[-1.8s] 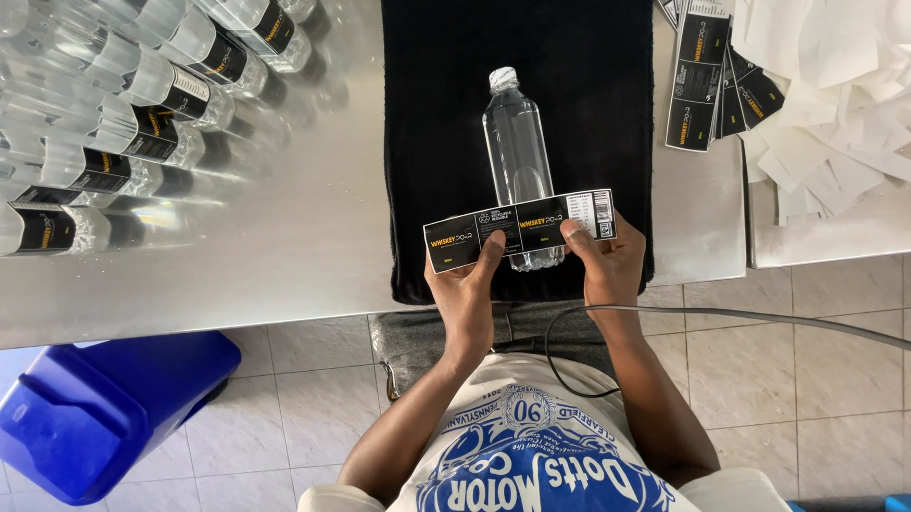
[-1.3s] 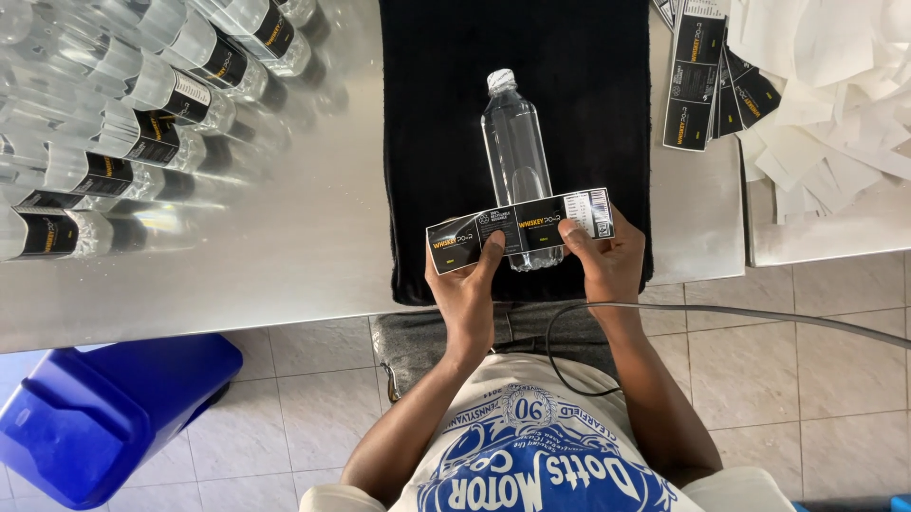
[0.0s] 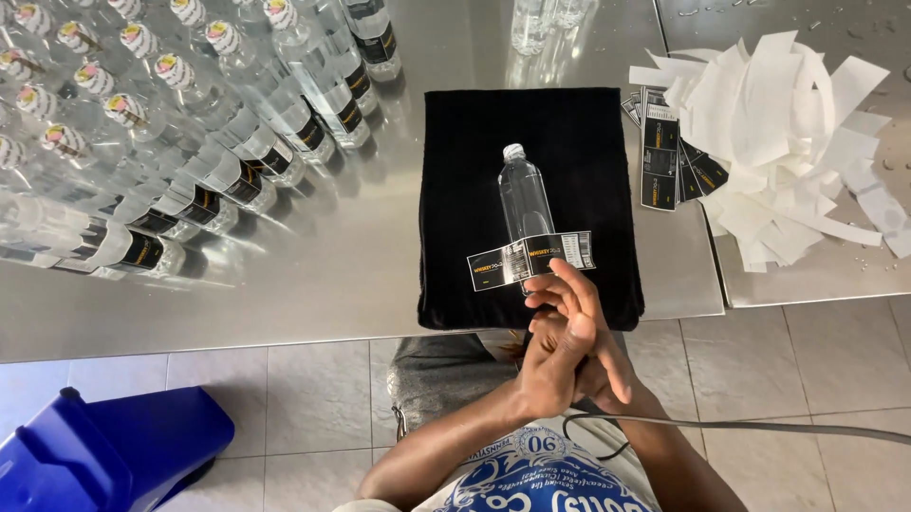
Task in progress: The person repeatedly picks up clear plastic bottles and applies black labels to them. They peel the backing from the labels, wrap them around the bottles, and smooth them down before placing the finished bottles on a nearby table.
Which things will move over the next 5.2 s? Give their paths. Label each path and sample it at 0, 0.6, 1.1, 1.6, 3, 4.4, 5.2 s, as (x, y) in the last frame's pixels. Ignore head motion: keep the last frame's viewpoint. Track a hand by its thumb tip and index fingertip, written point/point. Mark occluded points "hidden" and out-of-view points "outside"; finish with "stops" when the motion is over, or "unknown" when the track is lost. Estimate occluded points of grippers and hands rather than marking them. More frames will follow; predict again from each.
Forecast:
clear plastic bottle with white cap: (527, 218) (527, 218) (529, 218) (608, 185) (524, 366) (487, 394) (510, 401)
black and gold bottle label: (530, 257) (530, 257) (533, 254) (529, 231) (513, 289) (508, 322) (517, 337)
left hand: (590, 307)/(600, 390) (486, 247)/(533, 239) (475, 266)/(466, 236) (594, 307)/(555, 255) (496, 297)/(499, 255) (542, 452)/(464, 398) (498, 423)/(503, 425)
right hand: (560, 326)/(560, 260) (548, 344)/(518, 330) (495, 187)/(522, 152) (588, 164)/(645, 115) (523, 444)/(525, 358) (548, 410)/(529, 325) (600, 410)/(510, 338)

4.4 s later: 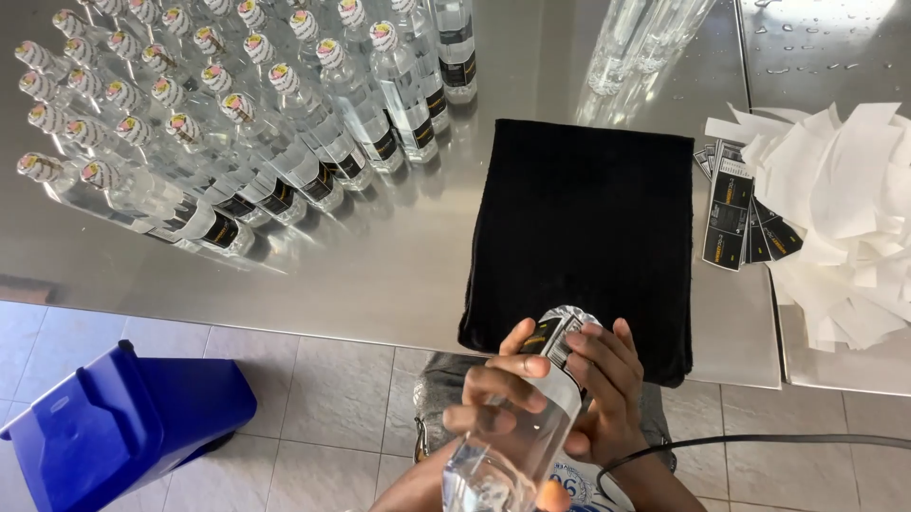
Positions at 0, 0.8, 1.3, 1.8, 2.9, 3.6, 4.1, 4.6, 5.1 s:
clear plastic bottle with white cap: (524, 424) (536, 431) (515, 433) (251, 248) (215, 200) stops
black and gold bottle label: (555, 356) (559, 372) (548, 376) hidden (251, 226) stops
clear plastic bottle with white cap: hidden hidden hidden hidden (670, 42) (585, 275) (590, 267) (586, 269) (535, 265)
black and gold bottle label: (729, 208) (729, 208) (729, 208) (729, 208) (729, 208) (729, 208) (736, 203) (749, 204) (782, 214)
left hand: (578, 495)/(506, 423) (531, 455)/(536, 459) (537, 461)/(498, 464) (289, 225)/(215, 226) (252, 243)/(182, 260) (566, 346)/(559, 307) (604, 365)/(608, 329) (578, 359)/(588, 324) (523, 338)/(504, 301)
right hand: (584, 453)/(576, 363) (642, 464)/(556, 373) (618, 391)/(592, 312) (647, 309)/(668, 266) (632, 58)/(681, 55) (561, 269)/(616, 213) (719, 267)/(719, 230) (779, 261)/(767, 243) (850, 265)/(843, 247)

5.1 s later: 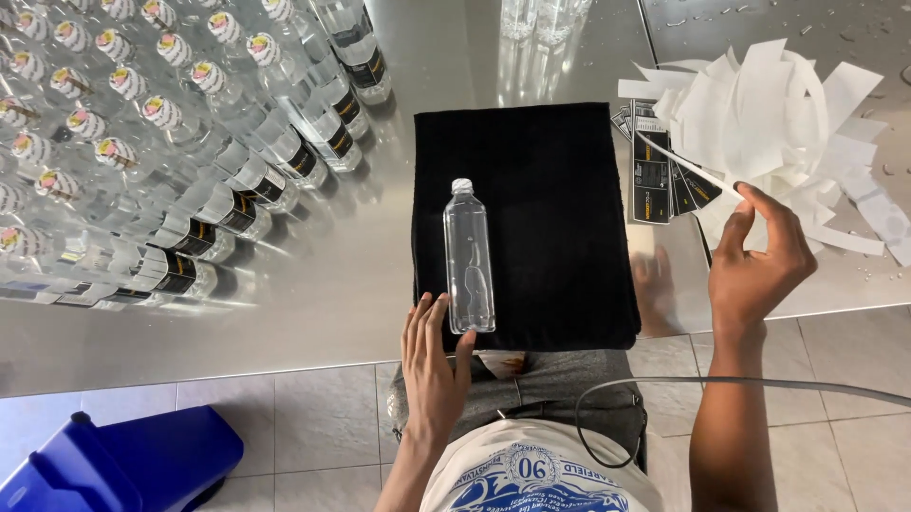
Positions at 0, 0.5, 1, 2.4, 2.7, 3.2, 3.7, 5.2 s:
clear plastic bottle with white cap: (468, 257) (523, 247) (563, 235) (516, 244) stops
black and gold bottle label: (689, 165) (688, 183) (688, 194) (548, 276) (564, 288) (538, 294) (525, 294) (533, 314)
white label backing strip: (689, 165) (688, 183) (689, 194) (547, 277) (563, 288) (537, 294) (524, 294) (532, 315)
left hand: (471, 332)/(446, 300) (569, 337)/(560, 296) (609, 311)/(628, 282) (482, 284)/(484, 270) (500, 298)/(502, 275) (504, 294)/(508, 288) (517, 295)/(523, 290) (513, 304)/(513, 297)
right hand: (755, 203)/(745, 187) (760, 221)/(748, 202) (761, 225)/(755, 213) (594, 286)/(607, 270) (514, 300)/(513, 268) (511, 305)/(503, 280) (522, 300)/(518, 284) (576, 298)/(565, 287)

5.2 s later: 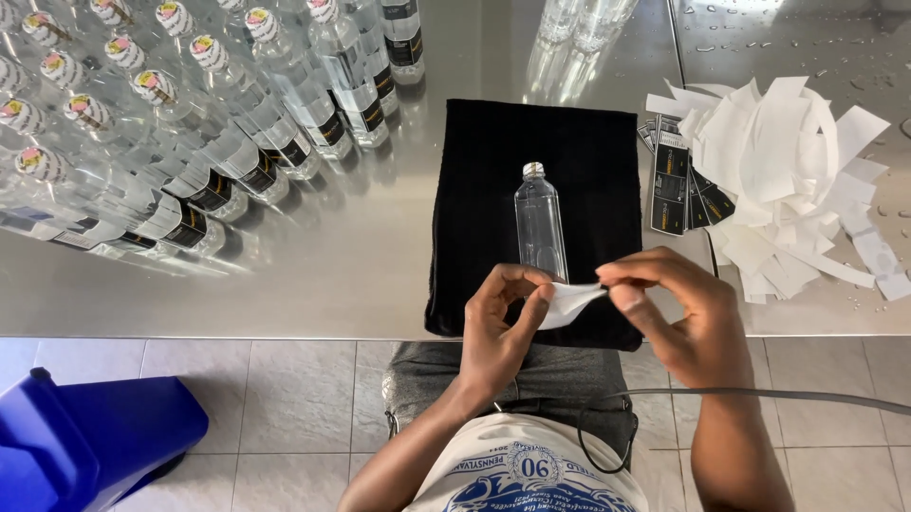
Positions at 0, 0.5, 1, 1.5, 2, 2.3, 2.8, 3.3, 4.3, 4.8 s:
black and gold bottle label: (567, 302) (567, 310) (560, 306) (575, 328) (572, 323) (570, 323) (581, 330) (749, 263) (757, 251) (615, 264)
white label backing strip: (567, 302) (568, 313) (565, 307) (585, 329) (581, 325) (561, 314) (589, 328) (591, 160) (834, 122) hidden
left hand: (549, 289)/(547, 283) (582, 301)/(585, 283) (615, 356)/(588, 289) (592, 338)/(592, 295) (568, 323)/(581, 290) (554, 301)/(584, 293) (594, 321)/(600, 307) (513, 104)/(531, 106) (726, 285)/(746, 216) (597, 237)/(586, 189)
right hand: (616, 288)/(601, 278) (607, 312)/(605, 317) (600, 316)/(592, 310) (591, 327)/(584, 314) (589, 325)/(584, 312) (589, 322)/(584, 303) (591, 340)/(585, 323) (840, 331)/(854, 327) (794, 258)/(781, 232) (694, 265)/(697, 238)

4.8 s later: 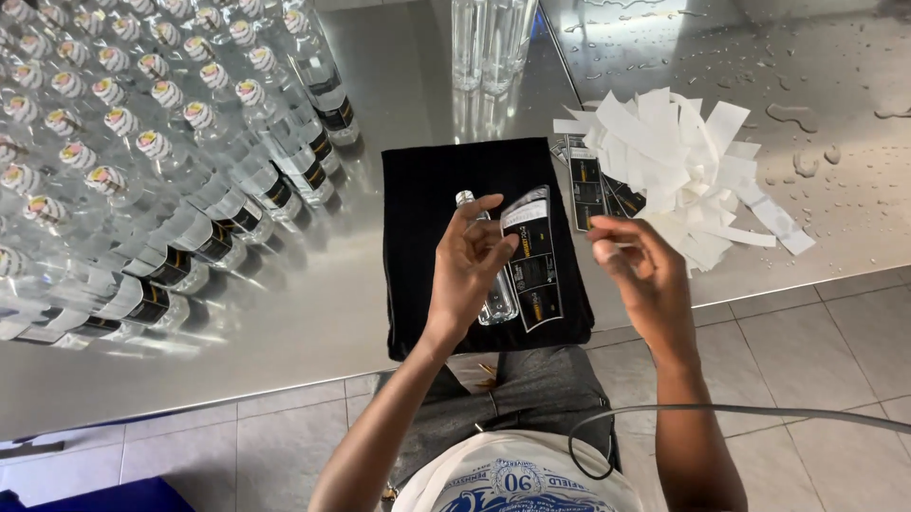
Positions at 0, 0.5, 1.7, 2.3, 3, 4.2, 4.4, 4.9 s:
clear plastic bottle with white cap: (484, 260) (484, 260) (484, 260) (484, 260) (484, 260) (474, 258) (468, 250) (415, 287)
black and gold bottle label: (532, 260) (520, 243) (483, 289) (484, 290) (484, 292) (479, 294) (485, 302) (469, 292)
left hand: (511, 240)/(495, 202) (484, 297)/(471, 289) (465, 294)/(465, 303) (463, 289)/(462, 299) (465, 297)/(462, 308) (467, 312)/(462, 305) (386, 337)/(423, 321) (390, 255)/(380, 250)
right hand: (592, 247)/(593, 225) (549, 248)/(544, 248) (513, 287)/(522, 280) (515, 291)/(523, 280) (513, 289)/(520, 279) (501, 310)/(540, 259) (510, 318)/(539, 253) (484, 312)/(527, 245)

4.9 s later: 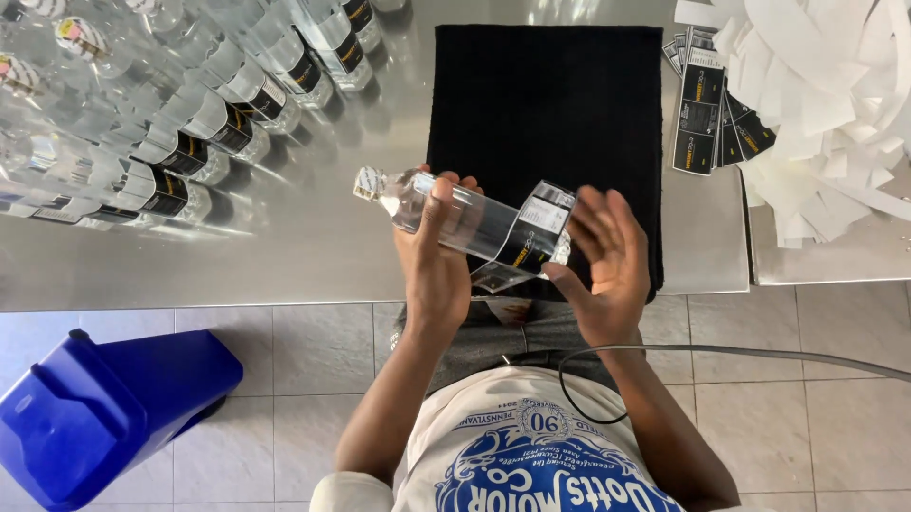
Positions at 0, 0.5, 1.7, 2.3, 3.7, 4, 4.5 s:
clear plastic bottle with white cap: (463, 220) (473, 249) (653, 167) (649, 275) (520, 349) (515, 358) (473, 340)
black and gold bottle label: (530, 242) (545, 258) (542, 195) (571, 241) (538, 274) (524, 277) (469, 270)
left hand: (441, 188)/(426, 170) (479, 227)/(443, 200) (581, 274)/(559, 229) (568, 244)/(561, 201) (581, 305)/(559, 245) (575, 321)/(543, 289) (453, 308)/(470, 276)
right hand: (543, 266)/(616, 192) (501, 295)/(528, 214) (619, 175)/(679, 113) (581, 280)/(692, 223) (470, 422)/(465, 428) (470, 441)/(465, 445) (454, 432)/(442, 370)

